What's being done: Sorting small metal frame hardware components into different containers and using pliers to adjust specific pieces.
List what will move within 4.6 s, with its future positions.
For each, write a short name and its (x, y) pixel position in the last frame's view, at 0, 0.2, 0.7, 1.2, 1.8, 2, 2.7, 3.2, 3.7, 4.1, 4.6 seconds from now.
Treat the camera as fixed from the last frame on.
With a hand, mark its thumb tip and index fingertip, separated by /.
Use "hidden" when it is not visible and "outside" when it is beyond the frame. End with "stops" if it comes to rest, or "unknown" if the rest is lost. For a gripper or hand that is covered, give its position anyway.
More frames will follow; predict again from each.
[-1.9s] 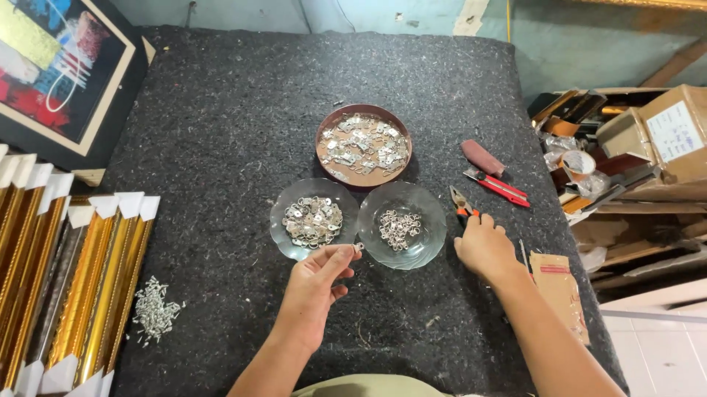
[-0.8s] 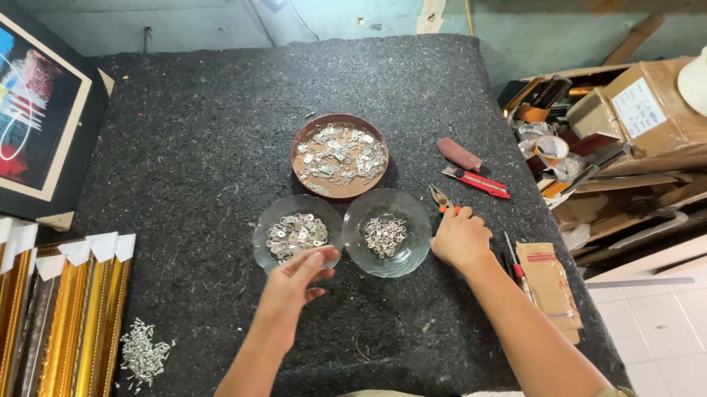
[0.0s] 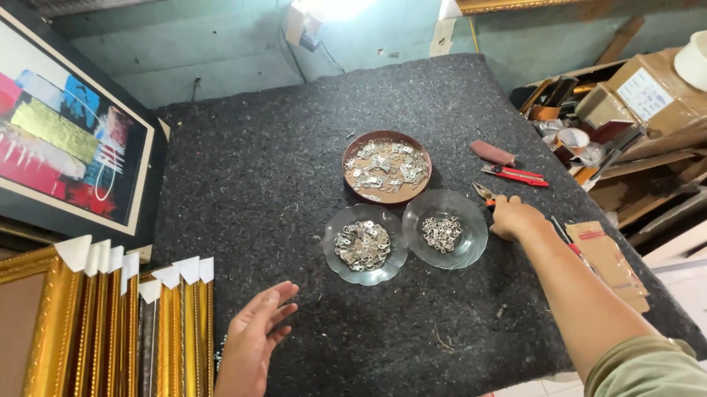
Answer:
left hand: (272, 289)/(292, 282) (274, 281)/(293, 274) (295, 228)/(309, 230) (330, 179)/(339, 182) (347, 162)/(354, 164) (356, 152)/(363, 154) (356, 147)/(355, 143) (358, 148)/(360, 141) (368, 156)/(367, 151) (362, 157)/(358, 150) (374, 150)/(373, 151)
right hand: (490, 227)/(501, 203) (489, 225)/(502, 198) (475, 158)/(473, 152) (386, 160)/(386, 152) (398, 148)/(395, 149) (391, 156)/(389, 155) (395, 155)/(397, 159) (390, 160)/(391, 157) (396, 156)/(393, 153) (393, 154)/(392, 150) (405, 155)/(409, 157)

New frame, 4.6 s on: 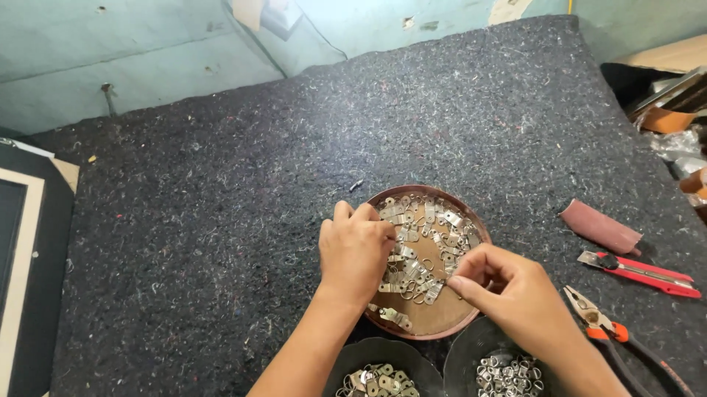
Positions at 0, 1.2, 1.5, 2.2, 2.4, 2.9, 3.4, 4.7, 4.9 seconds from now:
small metal ring hanger: (447, 281) outside outside outside outside outside outside outside outside
left hand: (391, 236)/(389, 237) outside outside outside unknown
right hand: (451, 281)/(458, 288) outside outside outside outside outside outside outside outside

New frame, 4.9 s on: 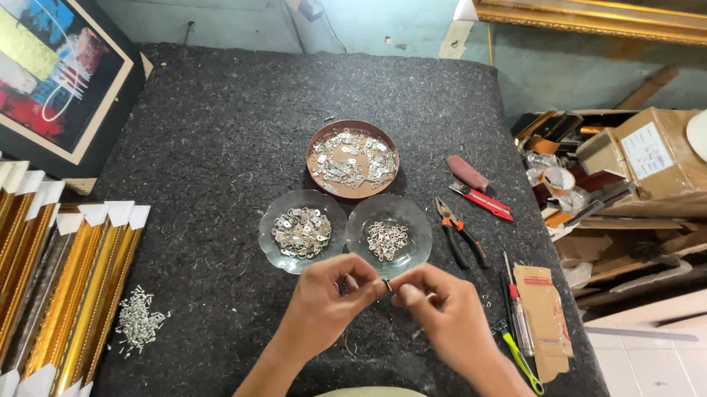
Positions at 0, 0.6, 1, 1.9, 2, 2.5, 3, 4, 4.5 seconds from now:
small metal ring hanger: (388, 286) (396, 291) (404, 297) (407, 290) (407, 290) (402, 284) (399, 278) (397, 280) (408, 274)
left hand: (385, 286)/(380, 291) (387, 302)/(388, 288) (410, 304)/(393, 291) (407, 290)/(404, 282) (406, 287)/(406, 282) (398, 286)/(407, 272) (398, 282)/(409, 275) (395, 265)/(394, 293) (404, 267)/(401, 275)
right hand: (404, 289)/(391, 292) (404, 289)/(402, 293) (415, 294)/(415, 300) (418, 290)/(421, 297) (420, 290)/(421, 295) (407, 292)/(405, 285) (401, 291)/(410, 274) (407, 284)/(401, 286) (409, 280)/(416, 282)

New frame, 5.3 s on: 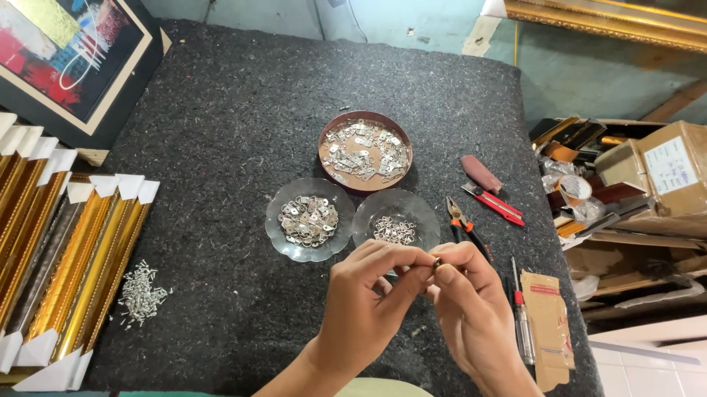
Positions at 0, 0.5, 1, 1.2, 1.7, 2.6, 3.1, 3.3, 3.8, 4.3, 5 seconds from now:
small metal ring hanger: (436, 264) (426, 262) (428, 262) (427, 261) (420, 255) (412, 267) (418, 270) (423, 264) (423, 257) (421, 259) (427, 263)
left hand: (429, 269)/(433, 268) (416, 267)/(422, 265) (418, 268)/(422, 265) (417, 267)/(424, 265) (414, 258)/(417, 254) (408, 257)/(405, 277) (412, 254)/(412, 272) (412, 264)/(417, 270) (417, 254)/(420, 264) (417, 262)/(419, 255) (416, 266)/(428, 267)
right hand: (444, 270)/(439, 267) (433, 272)/(422, 260) (432, 268)/(430, 264) (433, 268)/(429, 261) (424, 264)/(419, 254) (420, 269)/(422, 273) (425, 273)/(426, 270) (425, 271)/(429, 279) (426, 270)/(424, 250) (425, 265)/(423, 264) (429, 266)/(426, 277)

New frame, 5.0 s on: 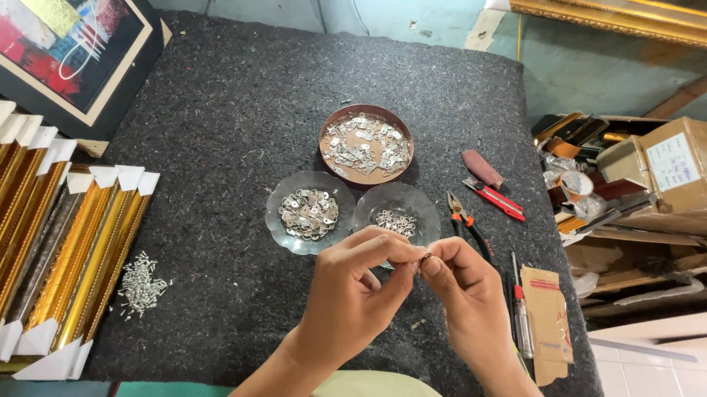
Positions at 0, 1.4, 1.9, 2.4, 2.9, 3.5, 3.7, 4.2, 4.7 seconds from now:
orange and black pliers: (463, 219) (466, 218) (473, 210) (441, 291) (444, 298) (450, 301) (445, 289) (458, 214) (460, 215)
small metal ring hanger: (426, 256) (388, 256) (366, 234) (392, 235) (395, 247) (394, 241) (386, 241) (372, 242) hidden
left hand: (416, 258)/(427, 260) (383, 257)/(379, 260) (361, 244)/(359, 244) (380, 224)/(378, 228) (393, 232)/(388, 234) (390, 231)/(391, 227) (373, 222)/(374, 223) (371, 246)/(372, 250) (354, 213)/(361, 206)
right hand: (428, 259)/(425, 271) (454, 244)/(466, 226) (474, 223)/(460, 217) (454, 308)/(411, 319) (466, 315)/(419, 318) (455, 310)/(450, 327) (460, 303)/(429, 317) (455, 241)/(462, 222) (446, 237)/(461, 227)

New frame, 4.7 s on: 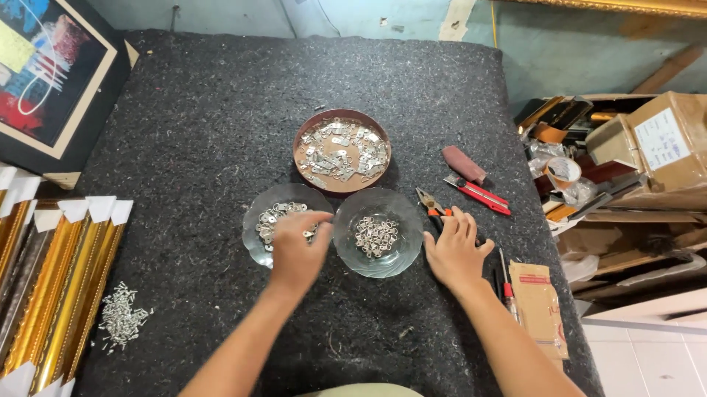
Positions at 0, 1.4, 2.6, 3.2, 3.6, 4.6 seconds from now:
small metal hanger plate: hidden hidden hidden (364, 133) (369, 141) (365, 153)
left hand: (327, 225)/(334, 217) (245, 177)/(235, 154) (247, 164)/(238, 143) (335, 122)/(334, 123) (346, 121)/(340, 127) (354, 153)/(346, 126)
right hand: (431, 238)/(445, 226) (434, 231)/(442, 223) (341, 143)/(341, 140) (369, 133)/(364, 138) (374, 142)/(369, 141) (368, 153)/(364, 153)

